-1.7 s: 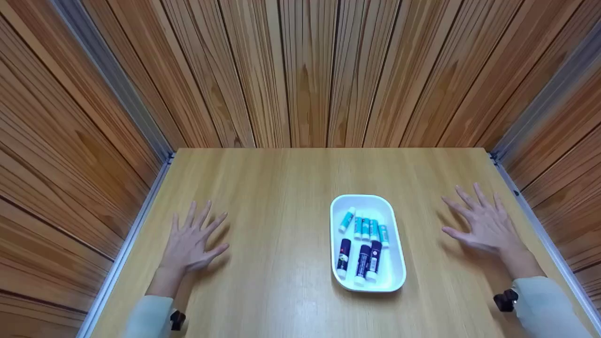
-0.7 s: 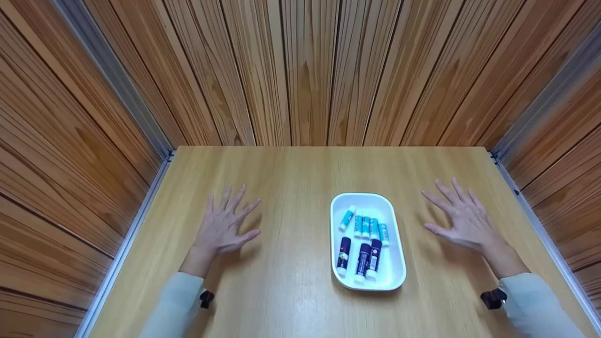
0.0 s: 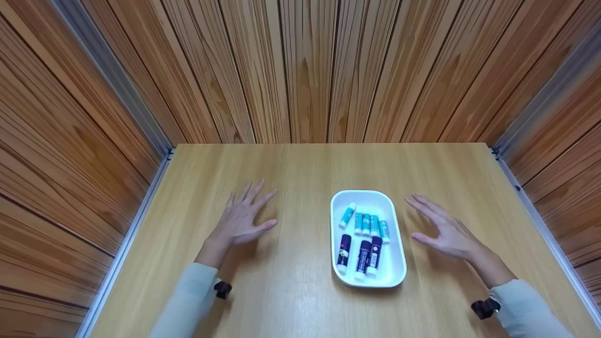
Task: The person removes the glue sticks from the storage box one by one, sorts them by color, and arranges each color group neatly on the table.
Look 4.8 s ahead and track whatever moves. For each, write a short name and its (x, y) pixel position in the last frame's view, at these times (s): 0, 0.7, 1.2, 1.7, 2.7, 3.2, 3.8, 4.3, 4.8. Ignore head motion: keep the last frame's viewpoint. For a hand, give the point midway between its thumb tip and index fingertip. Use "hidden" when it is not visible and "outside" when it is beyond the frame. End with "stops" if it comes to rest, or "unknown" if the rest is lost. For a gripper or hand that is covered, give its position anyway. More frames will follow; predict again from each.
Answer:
left hand: (280, 206) (295, 198) (307, 196) (330, 196) (368, 201) (382, 211) (383, 217) stops
right hand: (413, 217) (404, 229) stops

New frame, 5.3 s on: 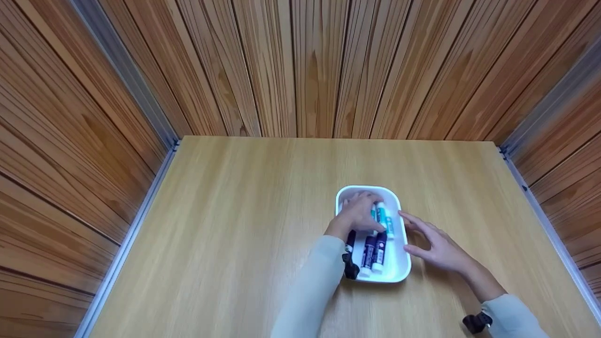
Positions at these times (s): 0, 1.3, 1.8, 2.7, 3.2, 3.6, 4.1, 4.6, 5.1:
teal glue stick: (380, 215) (378, 197) (360, 192) (315, 187) (303, 194) (296, 201) (291, 203) stops
left hand: (389, 214) (385, 198) (366, 191) (323, 186) (310, 192) (303, 200) (298, 202) stops

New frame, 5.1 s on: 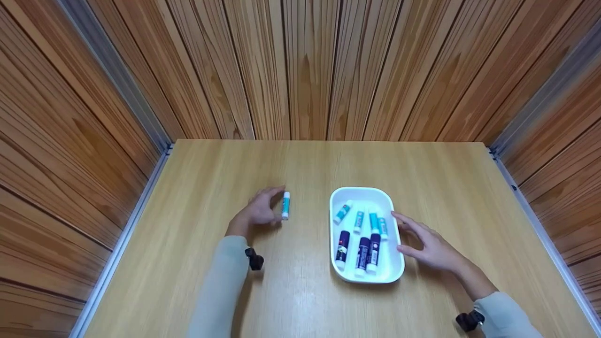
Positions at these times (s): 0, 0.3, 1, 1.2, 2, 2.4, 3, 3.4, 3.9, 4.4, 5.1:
left hand: (288, 204) (290, 200) (315, 191) (325, 192) (368, 195) (378, 203) (388, 215) (391, 219) (391, 225) stops

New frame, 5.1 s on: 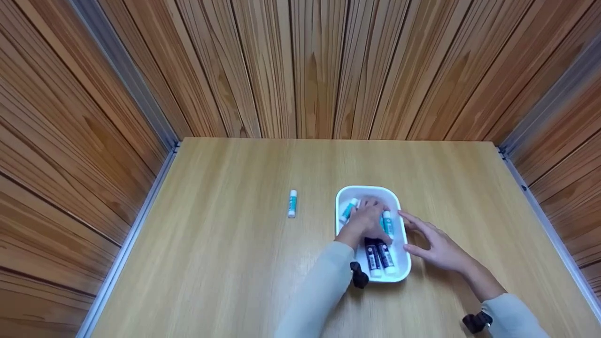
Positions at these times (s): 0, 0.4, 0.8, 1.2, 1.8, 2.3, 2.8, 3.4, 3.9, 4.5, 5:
teal glue stick: (388, 223) (386, 220) (388, 218) (386, 213) (387, 202) (383, 196) (364, 186) (333, 182) (309, 184) (286, 187) (284, 197)
left hand: (397, 226) (393, 222) (395, 218) (393, 215) (394, 202) (390, 195) (370, 185) (339, 181) (314, 183) (292, 187) (289, 196)

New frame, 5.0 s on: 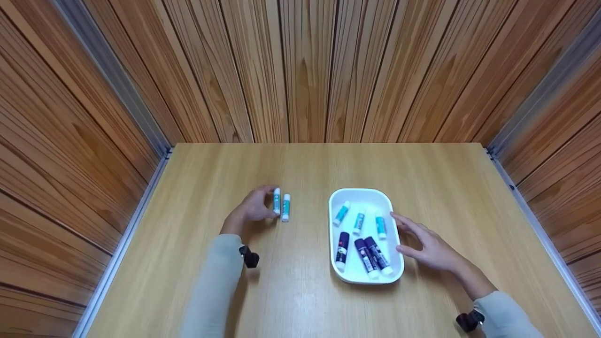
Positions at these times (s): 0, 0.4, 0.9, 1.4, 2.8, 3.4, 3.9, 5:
left hand: (282, 200) (284, 203) (286, 204) (286, 205) (300, 189) (327, 193) (355, 200) (386, 218)

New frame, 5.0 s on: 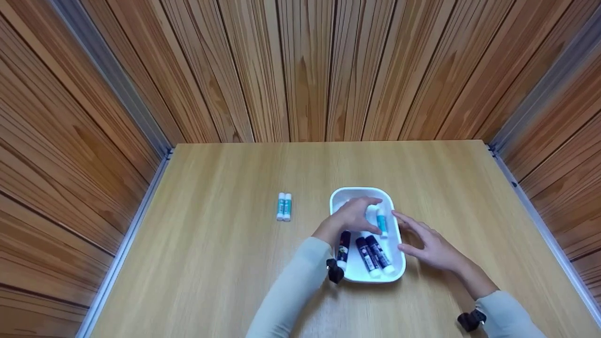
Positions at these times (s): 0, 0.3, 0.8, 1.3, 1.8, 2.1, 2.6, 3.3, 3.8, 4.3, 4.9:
teal glue stick: (382, 223) (382, 223) (381, 221) (381, 222) (380, 222) (380, 222) (378, 219) (378, 217) (377, 213) (376, 209) (368, 203)
left hand: (387, 217) (389, 218) (387, 220) (390, 221) (388, 223) (388, 224) (385, 221) (386, 218) (384, 216) (384, 210) (376, 204)

